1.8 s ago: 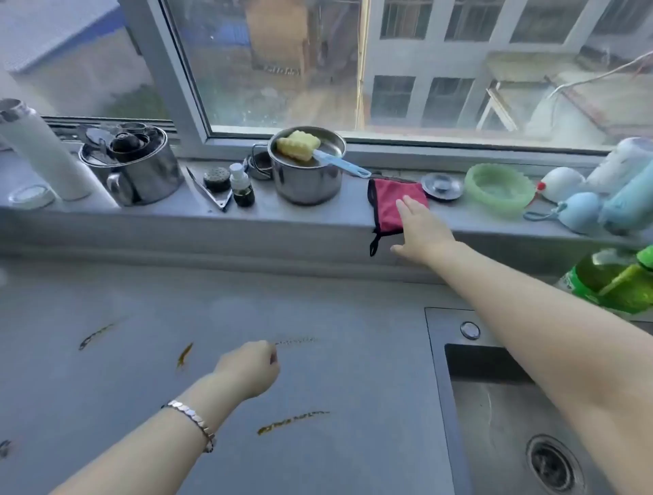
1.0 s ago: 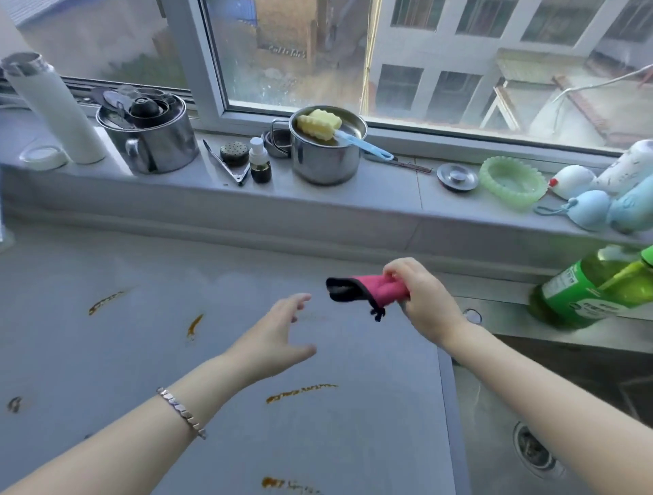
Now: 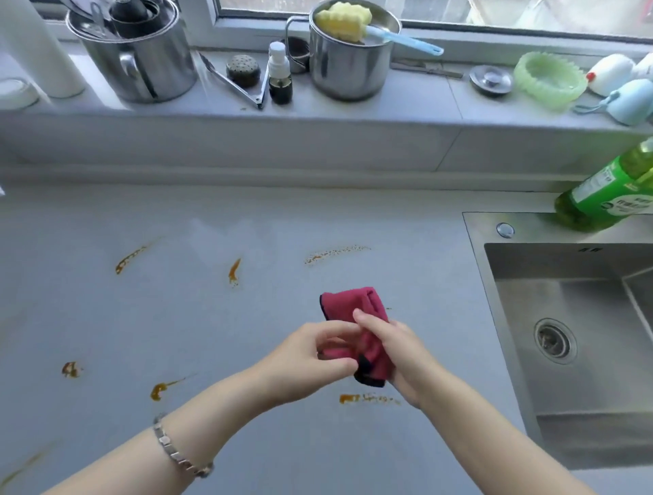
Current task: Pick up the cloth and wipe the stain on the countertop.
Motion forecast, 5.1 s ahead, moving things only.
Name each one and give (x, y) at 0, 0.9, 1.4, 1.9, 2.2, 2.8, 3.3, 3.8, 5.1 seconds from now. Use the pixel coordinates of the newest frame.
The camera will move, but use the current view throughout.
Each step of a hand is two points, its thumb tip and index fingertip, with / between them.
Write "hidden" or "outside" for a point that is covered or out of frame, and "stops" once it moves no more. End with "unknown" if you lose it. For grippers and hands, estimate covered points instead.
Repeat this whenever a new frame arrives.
pink and gray cloth with black trim: (357, 329) (369, 210) (330, 210) (432, 210) (402, 259) (369, 232) (330, 295) (318, 314) (421, 263)
left hand: (358, 364)/(379, 339) (295, 301)/(292, 281) (295, 302)/(291, 281) (295, 301)/(290, 281) (295, 300)/(290, 280) (284, 316)/(280, 294) (289, 335)/(278, 307) (290, 337)/(278, 310) (291, 337)/(277, 313)
right hand: (350, 310)/(338, 324) (367, 212)/(372, 195) (315, 213)/(329, 194) (427, 216)/(430, 203) (411, 263)/(397, 250) (370, 240)/(367, 225) (332, 304)/(321, 300) (322, 322)/(310, 316) (410, 270)/(417, 253)

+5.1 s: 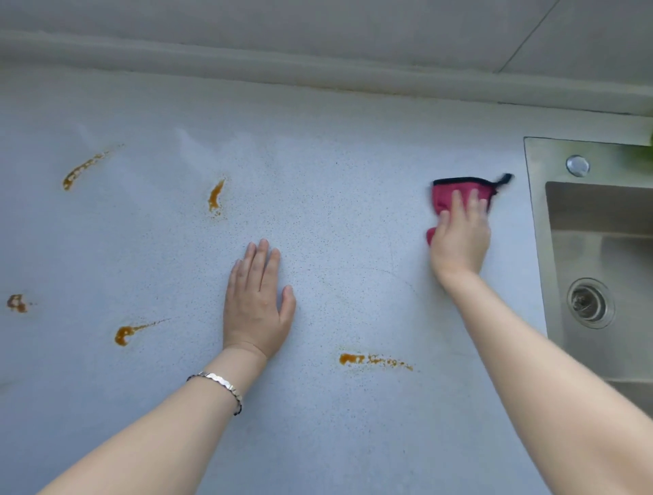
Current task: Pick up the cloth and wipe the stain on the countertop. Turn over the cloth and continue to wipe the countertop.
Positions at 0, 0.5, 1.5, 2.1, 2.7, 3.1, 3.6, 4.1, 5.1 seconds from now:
pink and gray cloth with black trim: (459, 202) (439, 220) (418, 336) (521, 321) (522, 414) (418, 430) (400, 426) (214, 423) (244, 437)
left hand: (285, 284)/(270, 253) (269, 361)/(262, 319) (269, 359)/(261, 318) (300, 347)/(288, 305) (302, 348)/(290, 309) (171, 401)/(187, 354) (106, 386)/(81, 325) (108, 384)/(81, 321) (193, 465)/(207, 403)
right hand: (444, 210)/(456, 189) (433, 228)/(437, 209) (421, 358)/(410, 327) (517, 334)/(517, 308) (515, 433)/(523, 400) (399, 445)/(420, 419) (372, 433)/(407, 417) (257, 375)/(274, 341) (224, 433)/outside

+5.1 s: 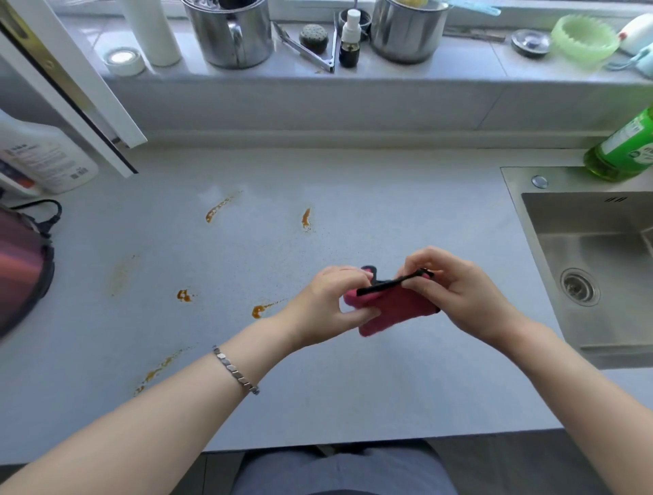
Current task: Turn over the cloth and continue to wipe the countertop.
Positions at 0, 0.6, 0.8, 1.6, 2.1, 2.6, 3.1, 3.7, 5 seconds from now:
pink and gray cloth with black trim: (395, 303) (363, 279) (358, 288) (349, 256) (339, 203) (349, 197) (332, 177) (307, 268) (311, 263)
left hand: (377, 310)/(363, 301) (326, 265)/(316, 265) (294, 303)/(307, 303) (237, 268)/(234, 251) (242, 260)/(238, 243) (243, 259)/(237, 241) (243, 260)/(237, 241) (242, 259)/(236, 243) (118, 330)/(121, 316)
right hand: (401, 278)/(407, 284) (430, 257)/(434, 252) (418, 320)/(415, 311) (320, 260)/(326, 233) (319, 191)/(328, 174) (334, 199)/(334, 191) (322, 178)/(318, 166) (297, 279)/(281, 265) (299, 272)/(296, 255)

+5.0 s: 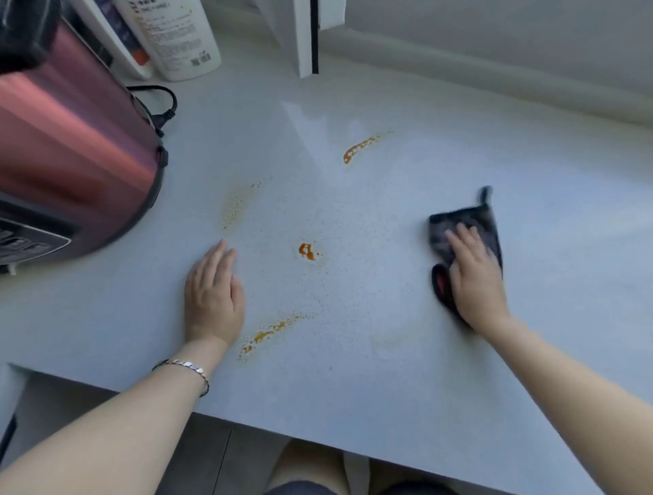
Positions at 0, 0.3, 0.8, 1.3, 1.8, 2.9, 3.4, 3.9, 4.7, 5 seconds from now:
pink and gray cloth with black trim: (462, 250) (398, 304) (400, 280) (471, 307) (491, 319) (317, 248) (334, 259) (311, 293) (330, 287) (314, 285)
left hand: (230, 273)/(229, 255) (231, 274)/(231, 253) (231, 274)/(232, 252) (235, 278)/(232, 261) (196, 296)/(190, 267) (186, 292)/(189, 256) (184, 294)/(188, 258) (308, 274)/(287, 289) (280, 283)/(285, 267) (190, 255)/(201, 238)
right hand: (453, 260)/(445, 235) (388, 328)/(372, 295) (389, 298)/(380, 265) (449, 320)/(455, 290) (467, 325)/(477, 298) (293, 256)/(308, 234) (309, 260)/(324, 232) (325, 301)/(331, 301) (357, 319)/(387, 302) (265, 277)/(287, 248)

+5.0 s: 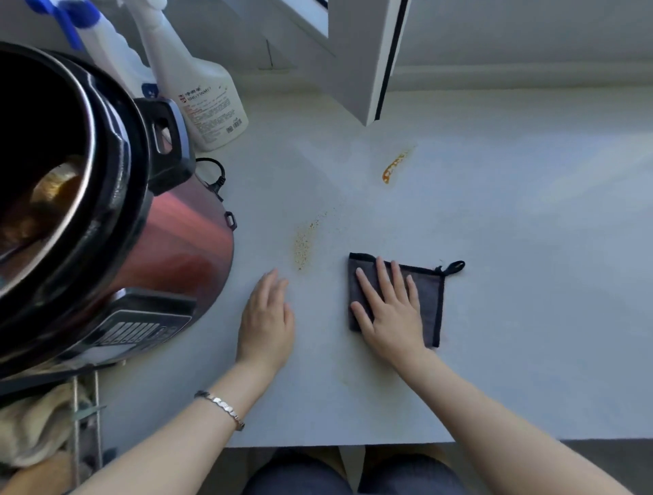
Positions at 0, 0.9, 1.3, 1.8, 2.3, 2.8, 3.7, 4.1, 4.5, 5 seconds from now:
pink and gray cloth with black trim: (398, 299) (392, 216) (317, 259) (350, 326) (342, 354) (546, 334) (451, 158) (425, 131) (428, 131) (289, 145)
left hand: (281, 302)/(280, 284) (276, 297)/(271, 268) (266, 298)/(258, 276) (264, 300)/(262, 279) (256, 306)/(262, 282) (290, 308)/(283, 272) (352, 221)/(324, 209) (349, 221)/(323, 209) (345, 222)/(325, 211) (291, 229)/(268, 217)
right hand: (354, 303)/(359, 273) (358, 223)/(349, 205) (292, 287)/(280, 272) (325, 354)/(309, 334) (308, 361)/(307, 331) (507, 309)/(528, 291) (419, 161)/(411, 147) (391, 131)/(387, 111) (397, 127)/(398, 110) (258, 152)/(248, 133)

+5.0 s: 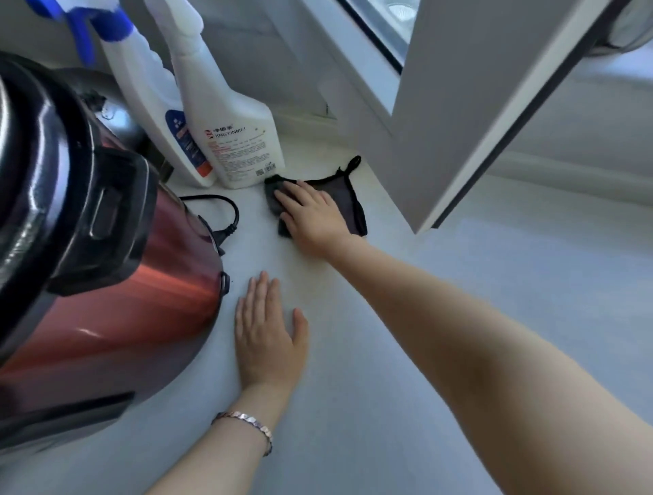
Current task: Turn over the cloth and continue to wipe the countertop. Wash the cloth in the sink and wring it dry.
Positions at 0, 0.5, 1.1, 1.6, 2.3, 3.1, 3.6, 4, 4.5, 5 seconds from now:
pink and gray cloth with black trim: (321, 204) (405, 241) (437, 309) (515, 469) hidden hidden outside outside outside hidden
left hand: (293, 308)/(273, 282) (286, 316)/(275, 290) (254, 374)/(257, 335) (470, 441)/(482, 366) unknown
right hand: (282, 206)/(278, 181) (369, 230)/(378, 207) (397, 289)/(405, 266) outside/(551, 418) unknown

